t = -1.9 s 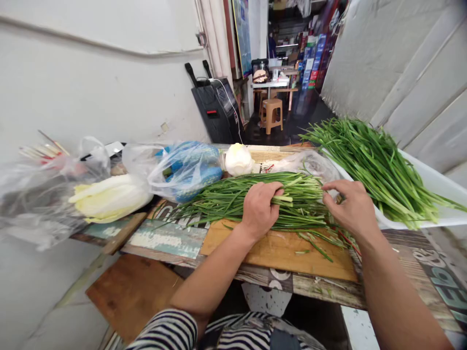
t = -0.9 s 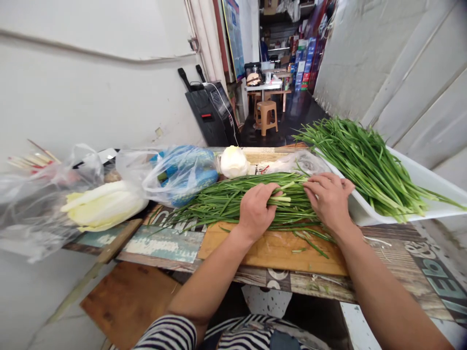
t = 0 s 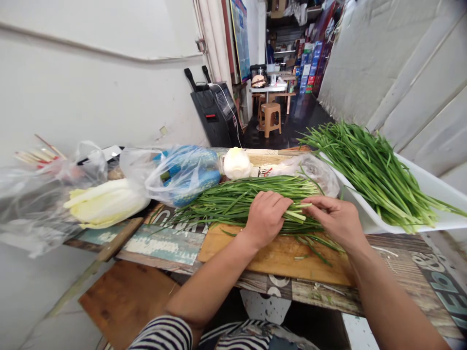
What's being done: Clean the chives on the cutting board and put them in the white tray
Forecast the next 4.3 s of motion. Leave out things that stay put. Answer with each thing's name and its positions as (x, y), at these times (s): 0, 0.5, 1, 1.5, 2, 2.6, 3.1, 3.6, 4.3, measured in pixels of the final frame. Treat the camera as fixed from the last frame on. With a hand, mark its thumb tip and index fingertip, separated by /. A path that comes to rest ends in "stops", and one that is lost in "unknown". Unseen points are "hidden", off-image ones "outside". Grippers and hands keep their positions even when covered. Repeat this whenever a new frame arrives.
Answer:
left hand: (281, 208)/(291, 203) (278, 200)/(283, 193) (284, 209)/(296, 202) (273, 210)/(290, 202) (278, 210)/(293, 201) (276, 206)/(291, 197) (273, 199)/(282, 190) (274, 199)/(282, 193) (284, 203)/(293, 202)
right hand: (305, 203)/(301, 203) (316, 205)/(313, 206) (303, 206)/(301, 204) (308, 201)/(303, 190) (303, 198)/(299, 198) (322, 193)/(321, 202) (310, 199)/(308, 198) (308, 199)/(303, 198) (325, 188)/(321, 199)

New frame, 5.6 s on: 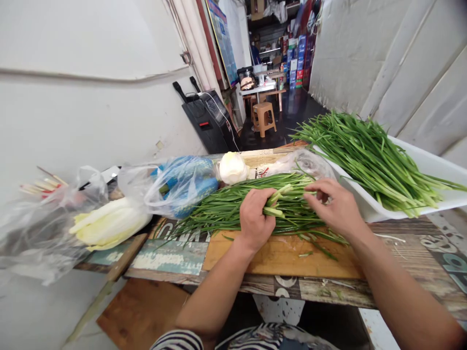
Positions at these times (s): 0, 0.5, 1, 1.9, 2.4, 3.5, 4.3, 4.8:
small bunch of chives: (244, 206) (192, 183) (206, 188) (210, 199) (223, 201) (181, 205) (236, 202) (239, 202)
left hand: (273, 200)/(279, 194) (179, 162)/(187, 165) (226, 170)/(226, 164) (242, 182)/(241, 174) (261, 188)/(261, 179) (224, 204)/(223, 187) (279, 195)/(280, 193) (283, 197)/(282, 197)
right hand: (306, 193)/(307, 200) (279, 217)/(286, 223) (280, 215)/(282, 217) (285, 178)/(284, 177) (272, 202)/(269, 203) (315, 188)/(316, 187) (288, 207)/(283, 197) (287, 202)/(280, 203)

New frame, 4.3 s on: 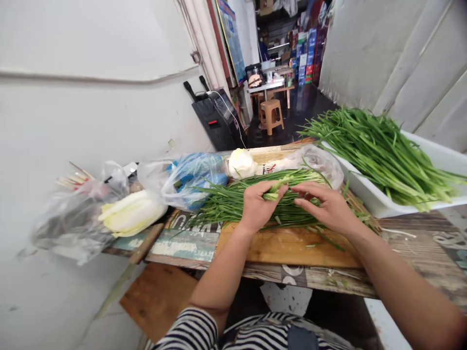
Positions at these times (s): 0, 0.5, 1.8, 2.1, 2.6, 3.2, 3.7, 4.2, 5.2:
left hand: (287, 188)/(287, 187) (290, 190)/(290, 190) (291, 197)/(298, 193) (290, 199)/(298, 194) (286, 191)/(288, 181) (291, 196)/(299, 190) (294, 198)/(297, 198) (290, 201)/(299, 199) (288, 205)/(298, 201)
right hand: (295, 200)/(290, 190) (294, 195)/(287, 196) (298, 195)/(297, 200) (319, 180)/(314, 184) (317, 188)/(314, 190) (298, 192)/(295, 191) (305, 190)/(305, 194) (306, 196)/(303, 194) (314, 183)/(314, 195)

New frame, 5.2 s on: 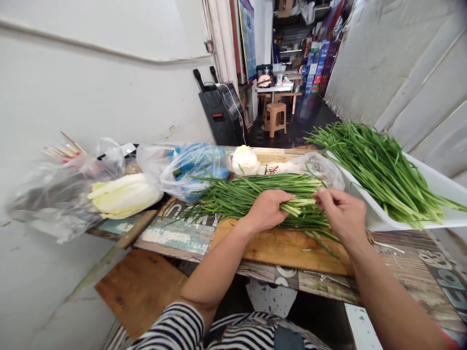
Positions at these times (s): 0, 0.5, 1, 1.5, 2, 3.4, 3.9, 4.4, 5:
small bunch of chives: (255, 198) (245, 196) (260, 199) (248, 192) (259, 199) (255, 196) stops
left hand: (289, 207)/(300, 205) (272, 198)/(278, 186) (290, 202)/(303, 191) (277, 193)/(280, 185) (292, 200)/(301, 193) (279, 200)/(295, 190) (279, 205)/(295, 193) (284, 198)/(298, 187) (283, 202)/(297, 194)
right hand: (320, 189)/(317, 201) (317, 193)/(316, 197) (310, 200)/(310, 196) (302, 204)/(304, 205) (306, 200)/(301, 202) (314, 191)/(312, 192) (330, 186)/(324, 185) (312, 197)/(309, 198) (310, 197)/(309, 196)

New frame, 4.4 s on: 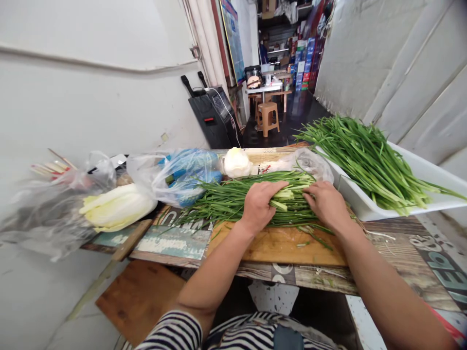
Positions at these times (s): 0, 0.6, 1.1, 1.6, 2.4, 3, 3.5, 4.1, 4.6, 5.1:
left hand: (275, 195)/(287, 184) (274, 200)/(286, 191) (277, 200)/(287, 195) (278, 194)/(282, 191) (280, 196)/(284, 194) (282, 198)/(289, 193) (270, 192)/(275, 186) (278, 196)/(289, 183) (273, 197)/(284, 187) (275, 199)/(287, 190)
right hand: (304, 193)/(301, 194) (299, 193)/(298, 192) (297, 194)/(292, 197) (296, 196)/(293, 196) (318, 179)/(320, 191) (298, 190)/(297, 196) (327, 175)/(325, 177) (304, 189)/(299, 187) (309, 177)/(308, 181) (300, 188)/(296, 190)

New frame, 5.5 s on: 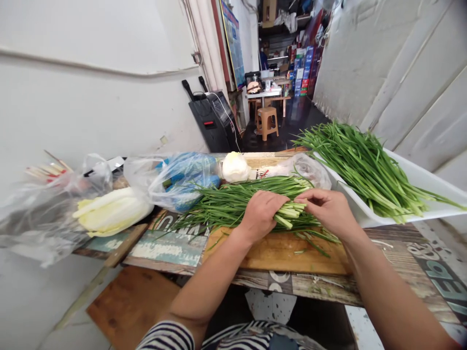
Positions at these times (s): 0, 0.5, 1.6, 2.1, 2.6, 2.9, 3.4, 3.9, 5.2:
small bunch of chives: (250, 205) (248, 202) (247, 202) (248, 202) (242, 198) (243, 198) (250, 202) stops
left hand: (281, 209)/(290, 201) (273, 203)/(282, 194) (274, 205)/(284, 197) (274, 205)/(285, 199) (272, 196)/(273, 186) (275, 197)/(274, 188) (279, 206)/(287, 199) (276, 206)/(284, 199) (276, 205)/(284, 193)
right hand: (297, 200)/(295, 202) (308, 190)/(302, 186) (312, 185)/(312, 192) (298, 200)/(293, 205) (316, 181)/(309, 179) (308, 191)/(305, 193) (297, 202)/(293, 203) (309, 188)/(304, 192) (296, 197)/(291, 198)

